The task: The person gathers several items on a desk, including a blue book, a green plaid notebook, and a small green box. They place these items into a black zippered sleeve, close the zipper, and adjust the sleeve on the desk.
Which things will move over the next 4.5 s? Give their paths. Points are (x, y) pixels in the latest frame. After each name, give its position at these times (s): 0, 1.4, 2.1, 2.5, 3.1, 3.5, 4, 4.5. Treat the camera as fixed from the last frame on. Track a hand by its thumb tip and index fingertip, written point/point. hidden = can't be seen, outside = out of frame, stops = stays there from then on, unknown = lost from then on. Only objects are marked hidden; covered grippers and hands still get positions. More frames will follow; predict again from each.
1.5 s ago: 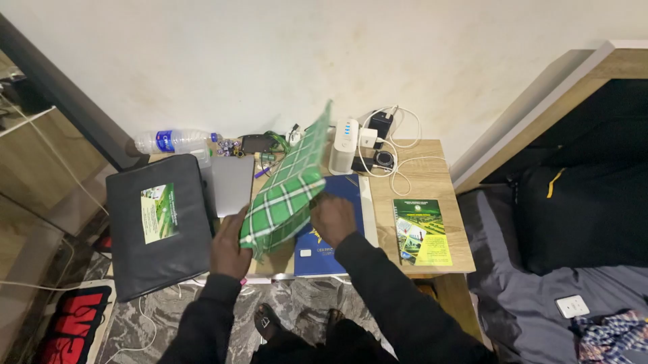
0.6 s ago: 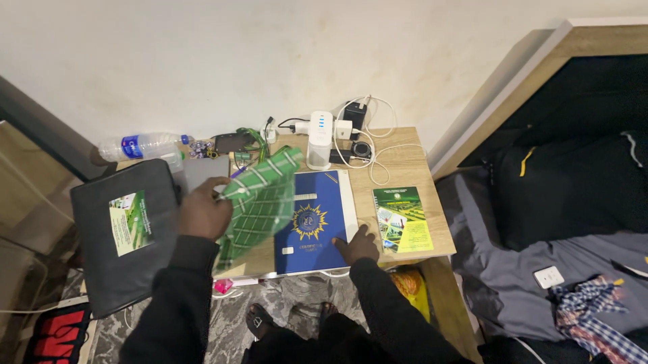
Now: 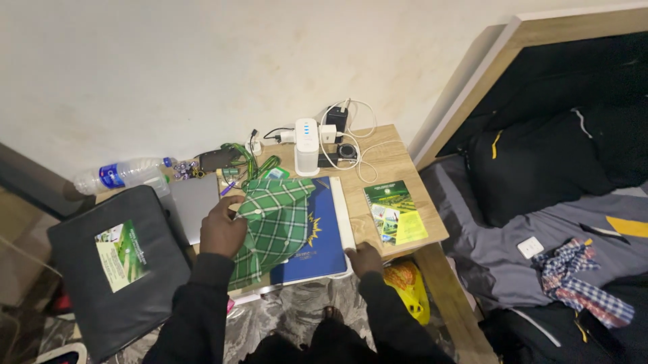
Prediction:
green plaid plastic document envelope: (271, 227) (274, 180) stops
blue certificate folder with gold emblem: (314, 233) (400, 209) (337, 232) (327, 222) (352, 222) (343, 229) (311, 233) (278, 240)
stack of cream printed papers: (343, 220) (465, 212) (377, 223) (337, 223) (378, 208) (372, 199) (349, 229) (349, 229)
left hand: (242, 215)/(240, 198) (345, 233)/(329, 221) (314, 223)/(294, 215) (330, 215)/(310, 205) (352, 230)/(329, 217) (357, 288)/(347, 249) (308, 230)/(281, 212) (289, 254)/(293, 227)
right hand: (345, 250)/(356, 250) (431, 240)/(423, 228) (357, 226)/(348, 211) (320, 240)/(324, 198) (371, 208)/(364, 206) (369, 229)/(376, 215) (322, 234)/(310, 227) (372, 222)/(384, 216)

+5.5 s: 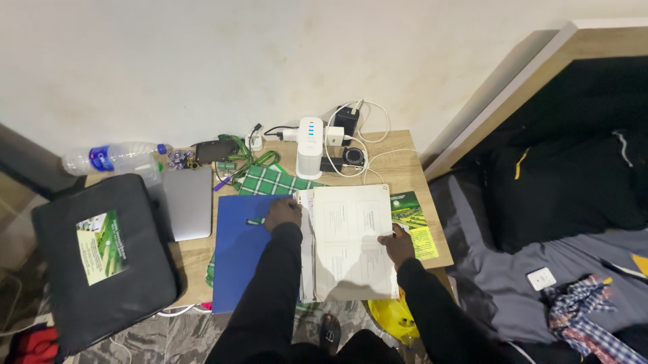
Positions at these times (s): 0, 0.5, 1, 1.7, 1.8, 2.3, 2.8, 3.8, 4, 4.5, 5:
stack of cream printed papers: (350, 243) (348, 241) (350, 243) (340, 240) (341, 243) (354, 233) (407, 253) (397, 270) (397, 268) (399, 266) (396, 257)
left hand: (298, 207)/(293, 206) (303, 210)/(301, 208) (299, 202)/(296, 203) (312, 210)/(309, 197) (310, 213)/(309, 200) (322, 214)/(322, 206) (384, 250)/(374, 226) (307, 209)/(299, 198) (306, 206)/(300, 203) (317, 207)/(308, 205) (357, 227)/(354, 221)
right hand: (379, 239)/(380, 229) (377, 237)/(378, 228) (378, 240)/(380, 230) (365, 231)/(369, 222) (361, 230)/(373, 217) (376, 225)/(377, 218) (420, 253)/(422, 239) (416, 270)/(414, 264) (416, 268)/(414, 263) (419, 265)/(413, 260) (416, 259)/(410, 251)

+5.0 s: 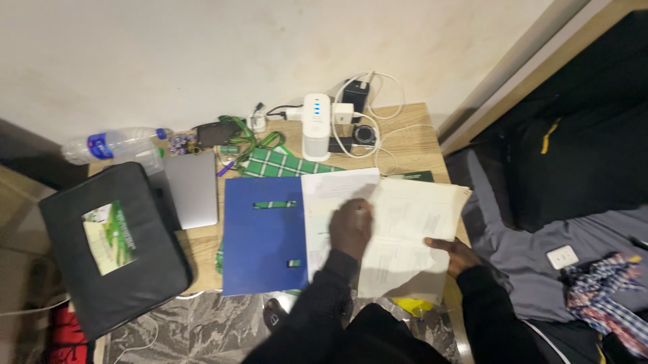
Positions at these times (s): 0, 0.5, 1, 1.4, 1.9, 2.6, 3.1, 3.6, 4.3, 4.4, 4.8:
blue certificate folder with gold emblem: (269, 235) (269, 235) (269, 235) (269, 235) (269, 235) (269, 235) (281, 236) (289, 245) (349, 235) (347, 231) (331, 233)
stack of cream printed papers: (409, 240) (401, 238) (394, 239) (381, 231) (374, 228) (367, 223) (390, 222) (395, 221) (433, 217) (419, 222) (392, 228)
left hand: (367, 213)/(364, 207) (371, 200)/(366, 196) (367, 199)/(365, 182) (350, 187)/(352, 177) (347, 199)/(344, 186) (329, 220)/(312, 180) (254, 216)/(225, 209) (269, 224)/(255, 212) (337, 239)/(300, 214) (334, 234)/(303, 215) (326, 228)/(318, 215)
right hand: (430, 243)/(424, 232) (421, 236)/(412, 227) (411, 236)/(404, 221) (406, 223)/(397, 212) (402, 223)/(392, 209) (394, 229)/(389, 204) (415, 234)/(406, 212) (420, 233)/(415, 212) (459, 235)/(456, 221) (444, 239)/(442, 221) (420, 242)/(414, 220)

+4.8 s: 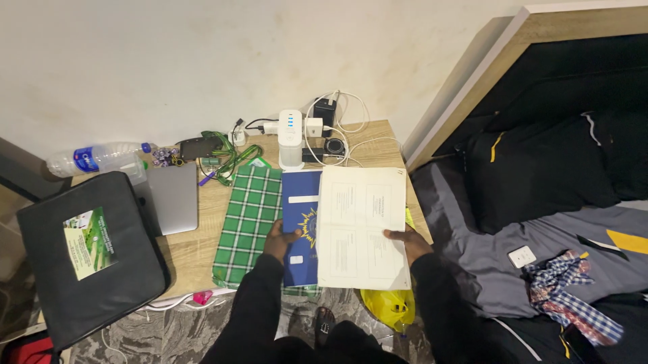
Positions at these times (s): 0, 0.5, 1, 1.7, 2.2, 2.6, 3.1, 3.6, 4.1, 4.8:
green plaid plastic document envelope: (250, 224) (250, 224) (250, 224) (254, 220) (210, 239) (236, 273) (249, 233) (264, 238) (260, 235) (244, 236)
blue certificate folder with gold emblem: (302, 224) (325, 186) (378, 203) stops
stack of cream printed papers: (363, 227) (378, 216) (383, 219) (372, 226) (376, 177) (325, 218) (335, 243) (353, 246) (331, 258) (323, 228)
left hand: (302, 233)/(295, 223) (334, 214)/(333, 206) (336, 237)/(319, 216) (267, 247)/(266, 234) (207, 180)/(205, 165) (281, 178)/(285, 159) (289, 232)/(276, 212) (292, 233)/(280, 219) (271, 243)/(274, 235) (292, 247)/(283, 231)
right hand: (388, 237)/(383, 220) (402, 227)/(398, 210) (406, 226)/(405, 212) (398, 226)/(389, 215) (407, 184)/(405, 184) (355, 210)/(346, 186) (354, 230)/(360, 220) (367, 230)/(368, 221) (347, 241)/(350, 228) (352, 217)/(349, 215)

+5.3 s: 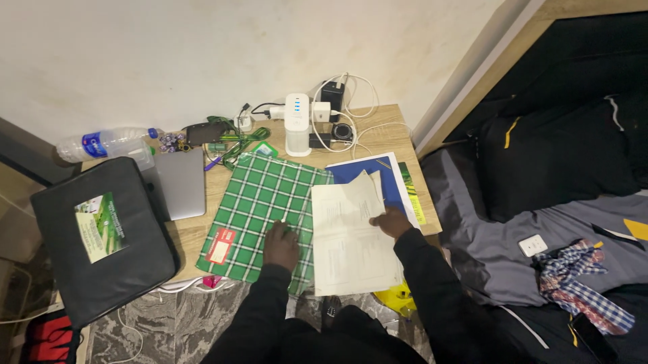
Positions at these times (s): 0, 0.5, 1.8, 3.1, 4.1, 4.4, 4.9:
green plaid plastic document envelope: (263, 220) (265, 219) (256, 210) (261, 215) (266, 189) (278, 193) (283, 189)
stack of cream printed papers: (353, 236) (339, 219) (314, 214) hidden hidden hidden (283, 189)
left hand: (291, 240)/(294, 233) (296, 251)/(294, 227) (283, 234)/(281, 215) (287, 251)/(278, 244) (265, 203)/(258, 198) (262, 197)/(266, 198) (241, 191)/(242, 181)
right hand: (372, 220)/(376, 212) (361, 209)/(362, 205) (311, 210)/(317, 195) (316, 223)/(320, 220) (285, 166)/(277, 165) (292, 165)/(284, 158) (322, 165)/(318, 157)

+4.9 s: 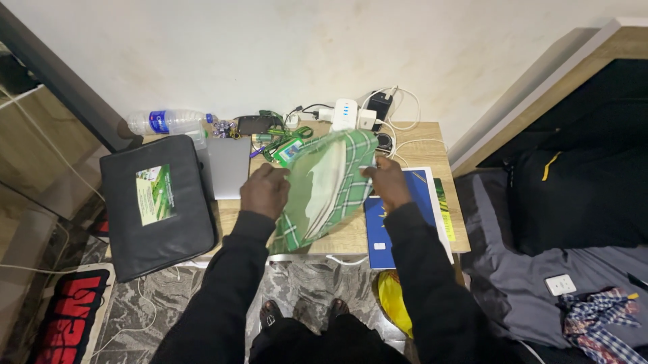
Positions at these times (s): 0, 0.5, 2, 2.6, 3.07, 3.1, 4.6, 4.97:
green plaid plastic document envelope: (324, 188) (325, 196) (305, 213) (312, 204) (317, 208) (317, 207) (313, 206) (315, 212)
blue certificate folder with gold emblem: (407, 217) (407, 217) (407, 217) (407, 217) (401, 225) (399, 224) (435, 215) (405, 265)
stack of cream printed papers: (326, 187) (326, 191) (336, 201) (343, 206) stops
left hand: (286, 184)/(289, 175) (285, 189)/(286, 170) (291, 211)/(301, 185) (317, 209)/(317, 182) (328, 220)/(333, 196) (328, 221)/(333, 197) (330, 222)/(332, 197) (322, 257)/(337, 214)
right hand: (364, 171)/(360, 163) (367, 192)/(368, 187) (291, 209)/(287, 193) (381, 199)/(381, 193) (402, 227)/(442, 218) (401, 228)/(442, 219) (436, 235)/(438, 227) (417, 261)/(418, 250)

